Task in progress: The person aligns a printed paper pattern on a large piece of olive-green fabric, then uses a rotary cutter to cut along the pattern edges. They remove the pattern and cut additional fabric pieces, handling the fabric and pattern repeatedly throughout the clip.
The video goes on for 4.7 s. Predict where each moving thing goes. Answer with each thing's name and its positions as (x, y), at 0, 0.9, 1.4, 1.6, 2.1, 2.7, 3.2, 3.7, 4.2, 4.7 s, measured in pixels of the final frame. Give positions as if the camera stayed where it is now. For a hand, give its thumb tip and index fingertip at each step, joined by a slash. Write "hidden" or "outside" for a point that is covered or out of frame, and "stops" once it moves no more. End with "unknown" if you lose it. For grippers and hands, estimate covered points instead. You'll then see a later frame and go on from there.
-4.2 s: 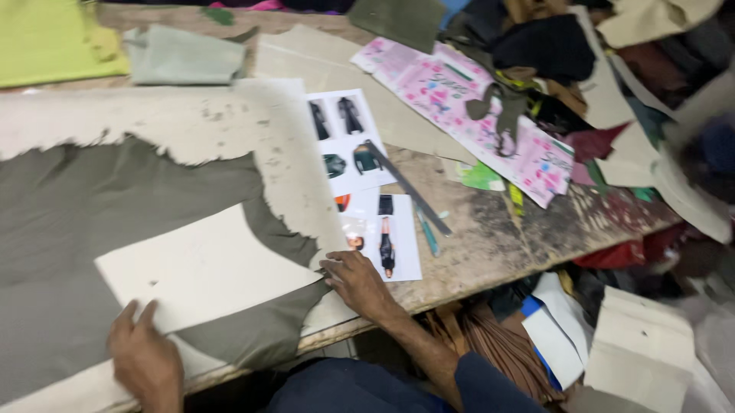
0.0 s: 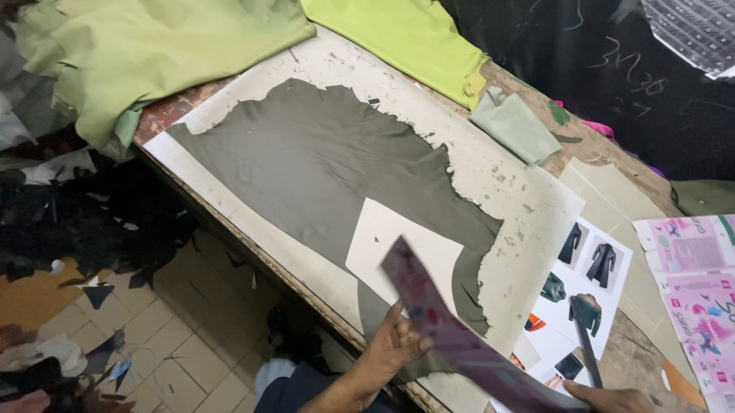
colourful cereal-box pattern piece with white back: (402, 247) (392, 222) (239, 111) (254, 109) (176, 36) (258, 112) (269, 121) (265, 118) (262, 138) (259, 140)
long beige pattern piece with pink printed back: (459, 338) outside outside outside (155, 97) (432, 170) (426, 165) stops
left hand: (425, 336)/(407, 305) outside outside outside (108, 99)/(104, 89) (181, 128)/(187, 109) (174, 125)/(179, 112) (174, 125)/(181, 107) (164, 94)/(154, 78) (163, 93)/(153, 93)

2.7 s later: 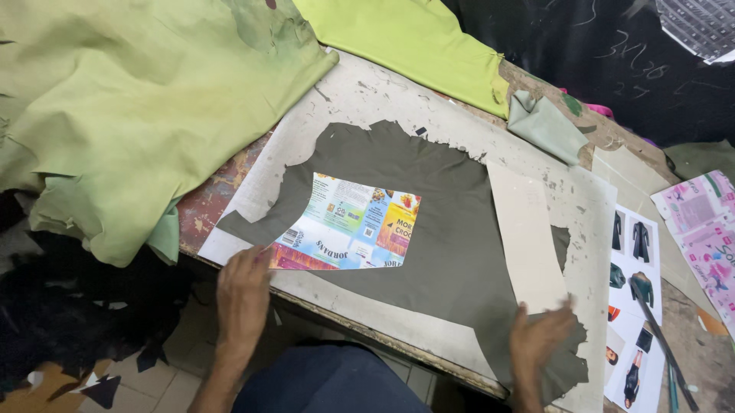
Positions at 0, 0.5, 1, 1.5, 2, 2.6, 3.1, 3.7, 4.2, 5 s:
colourful cereal-box pattern piece with white back: (350, 227) (344, 221) (345, 222) (338, 240) (332, 240) (334, 237) (331, 235) (329, 233) (341, 236) (363, 249)
long beige pattern piece with pink printed back: (527, 239) (522, 237) (522, 237) (522, 237) (522, 237) (522, 237) (522, 237) (522, 237) (521, 236) (471, 297)
left hand: (274, 269)/(274, 246) (254, 261)/(255, 245) (253, 262)/(255, 239) (227, 226)/(211, 211) (221, 222)/(210, 226) (234, 239)/(245, 232) (242, 241)/(243, 232) (239, 243)/(241, 234) (281, 258)/(248, 240) (319, 258)/(321, 246)
right hand: (514, 299)/(556, 294) (385, 253)/(404, 240) (401, 254)/(412, 242) (383, 285)/(390, 269) (382, 284)/(388, 268) (384, 281)/(389, 266) (385, 275)/(388, 262) (382, 276)/(386, 262) (514, 308)/(563, 288) (543, 320)/(538, 300)

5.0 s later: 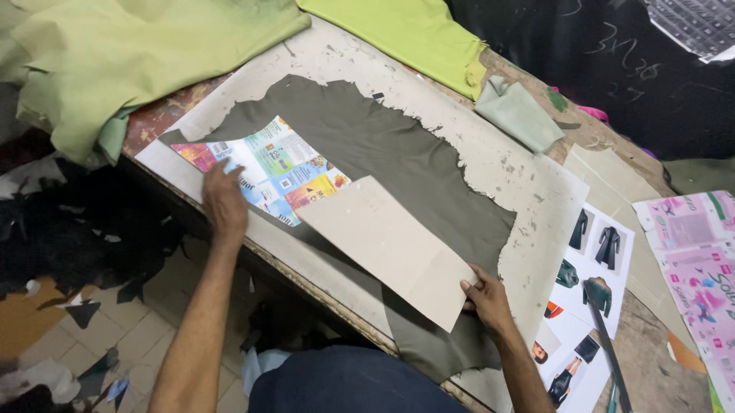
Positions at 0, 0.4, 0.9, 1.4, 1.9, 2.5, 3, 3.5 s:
left hand: (237, 180)/(240, 168) (307, 241)/(307, 226) (301, 242)/(307, 230) (300, 240)/(305, 232) (303, 244)/(309, 234) (295, 231)/(303, 206) (306, 238)/(311, 229) (316, 240)/(314, 227)
right hand: (462, 279)/(463, 262) (465, 274)/(469, 262) (465, 276)/(471, 264) (465, 280)/(472, 261) (465, 280)/(475, 261) (454, 293)/(462, 267) (447, 299)/(454, 269) (465, 311)/(471, 290)

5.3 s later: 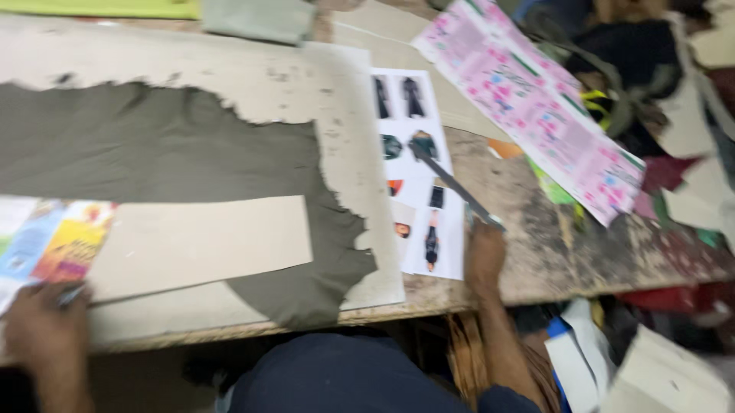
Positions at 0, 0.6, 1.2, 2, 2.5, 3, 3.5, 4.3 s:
teal-handled cutter: (470, 223) (343, 224) (217, 238) outside outside (60, 214) (121, 219) (357, 203)
right hand: (474, 233)/(479, 218) (353, 225)/(357, 207) (256, 228)/(251, 214) outside outside (105, 214)/(73, 208) (158, 216)/(126, 213) (395, 196)/(363, 192)

